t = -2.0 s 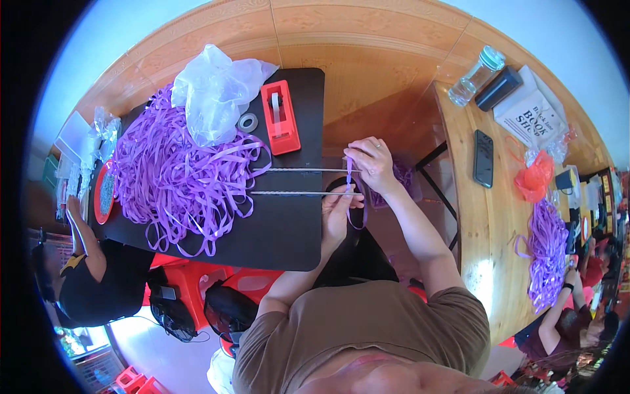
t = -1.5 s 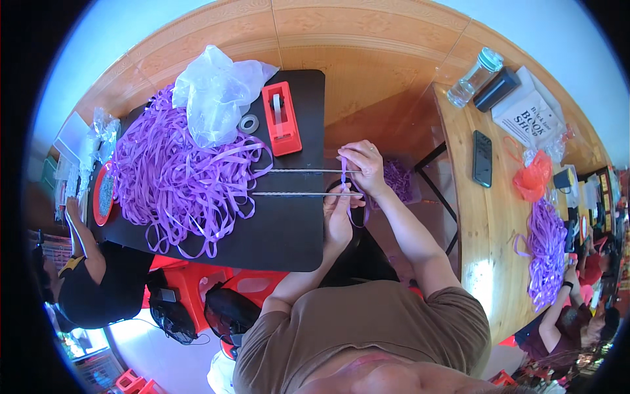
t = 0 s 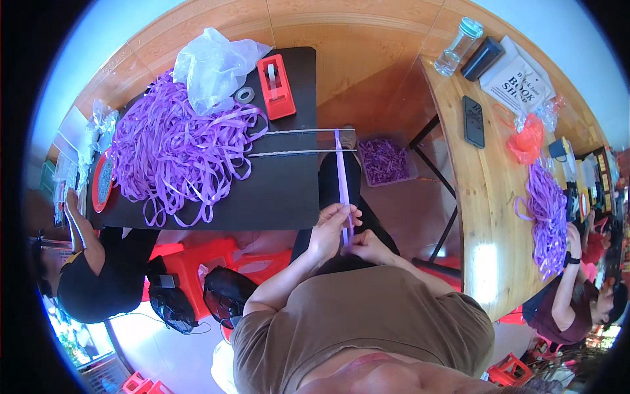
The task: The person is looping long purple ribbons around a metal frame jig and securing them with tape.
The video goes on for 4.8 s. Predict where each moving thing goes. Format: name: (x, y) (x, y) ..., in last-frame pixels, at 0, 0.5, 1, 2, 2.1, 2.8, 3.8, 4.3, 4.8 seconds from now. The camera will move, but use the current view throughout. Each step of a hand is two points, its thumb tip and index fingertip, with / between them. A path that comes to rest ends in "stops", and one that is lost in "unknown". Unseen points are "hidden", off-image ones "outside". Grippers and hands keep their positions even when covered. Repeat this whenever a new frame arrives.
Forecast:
left hand: (345, 209)/(353, 210) (346, 228)/(349, 221) (345, 235)/(346, 233) (340, 203)/(342, 202) (340, 206)/(341, 206) (303, 240)/(307, 250) (338, 248)/(342, 256) (330, 240)/(338, 240) (335, 245)/(342, 246)
right hand: (346, 249)/(345, 251) (347, 251)/(344, 253) (348, 252)/(344, 254) (348, 251)/(347, 254) (347, 251)/(347, 254) (353, 214)/(350, 217) (336, 155)/(334, 156) (331, 210)/(329, 209) (336, 231)/(332, 232)

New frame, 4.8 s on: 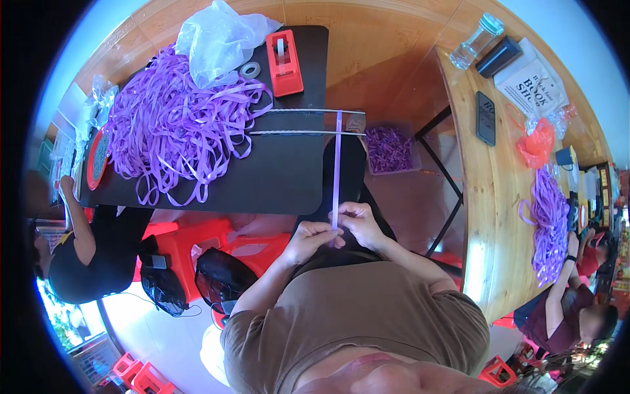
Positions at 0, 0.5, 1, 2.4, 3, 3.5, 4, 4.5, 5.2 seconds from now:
purple ribbon loop: (337, 172) (335, 171) (335, 175) (341, 175) (341, 169) (342, 153) (342, 146) (346, 153) (371, 156)
left hand: (334, 233)/(341, 234) (329, 233)/(336, 230) (327, 237)/(334, 232) (345, 186)/(340, 171) (342, 182)/(343, 170) (343, 144)/(351, 144) (339, 145)/(348, 145) (341, 147)/(346, 141) (381, 152)/(384, 144)
right hand: (336, 218)/(332, 219) (334, 228)/(335, 229) (330, 233)/(334, 234) (334, 244)/(340, 246) (341, 241)/(339, 242) (345, 239)/(344, 239) (382, 166)/(378, 165) (337, 125)/(345, 125) (396, 156)/(399, 154)

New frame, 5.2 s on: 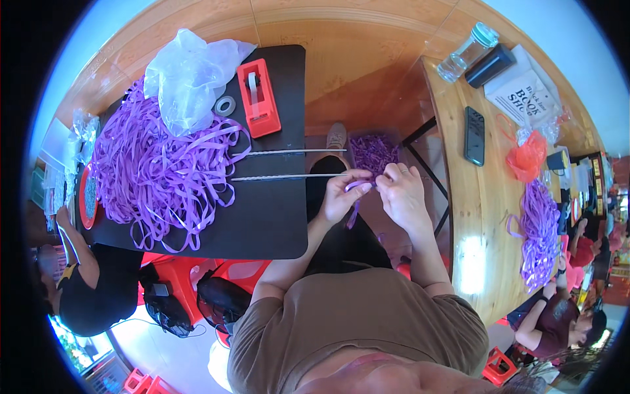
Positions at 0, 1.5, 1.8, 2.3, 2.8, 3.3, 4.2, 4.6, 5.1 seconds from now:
purple ribbon loop: (356, 189) (364, 207) (369, 208) (356, 202) (366, 187) (354, 192) (338, 165) (336, 170) (338, 186)
left hand: (366, 185)/(370, 175) (359, 209)/(363, 206) (363, 211)/(367, 206) (360, 199)/(365, 199) (360, 198)/(357, 179) (348, 170)/(351, 166) (329, 156)/(334, 151) (330, 162)/(335, 155) (332, 180)/(340, 175)
right hand: (382, 188)/(385, 186) (370, 210)/(371, 211) (374, 203)/(373, 210) (370, 205)/(371, 197) (376, 194)/(378, 189) (357, 190)/(354, 187) (342, 169)/(341, 168) (338, 186)/(338, 184) (338, 211)/(338, 212)

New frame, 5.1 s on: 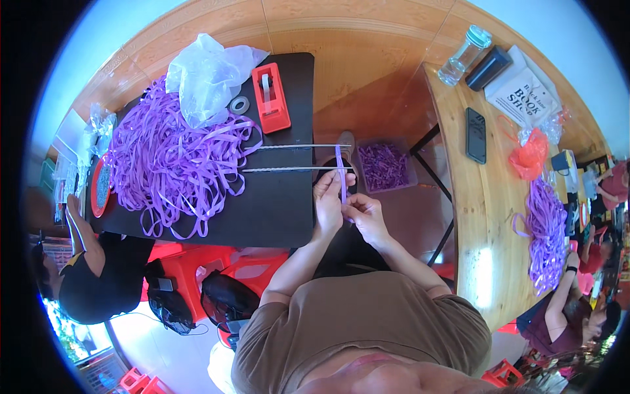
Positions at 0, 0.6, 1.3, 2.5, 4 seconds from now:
purple ribbon loop: (344, 183) (343, 201) (339, 212) (339, 205) (338, 192)
left hand: (338, 177)/(345, 172) (340, 183)/(346, 180) (338, 193)/(347, 190) (335, 174)/(339, 169) (336, 182)/(341, 180)
right hand: (343, 208)/(343, 208) (338, 253)/(339, 250) (340, 277)/(340, 274) (341, 269)/(338, 273) (336, 150)/(335, 151)

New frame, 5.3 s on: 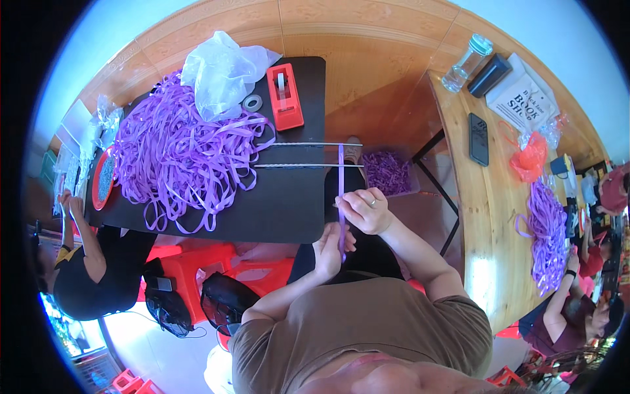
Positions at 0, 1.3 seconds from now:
purple ribbon loop: (342, 192) (337, 137)
left hand: (334, 226)/(345, 228) (340, 163)/(337, 152)
right hand: (345, 208)/(341, 202) (332, 133)/(339, 135)

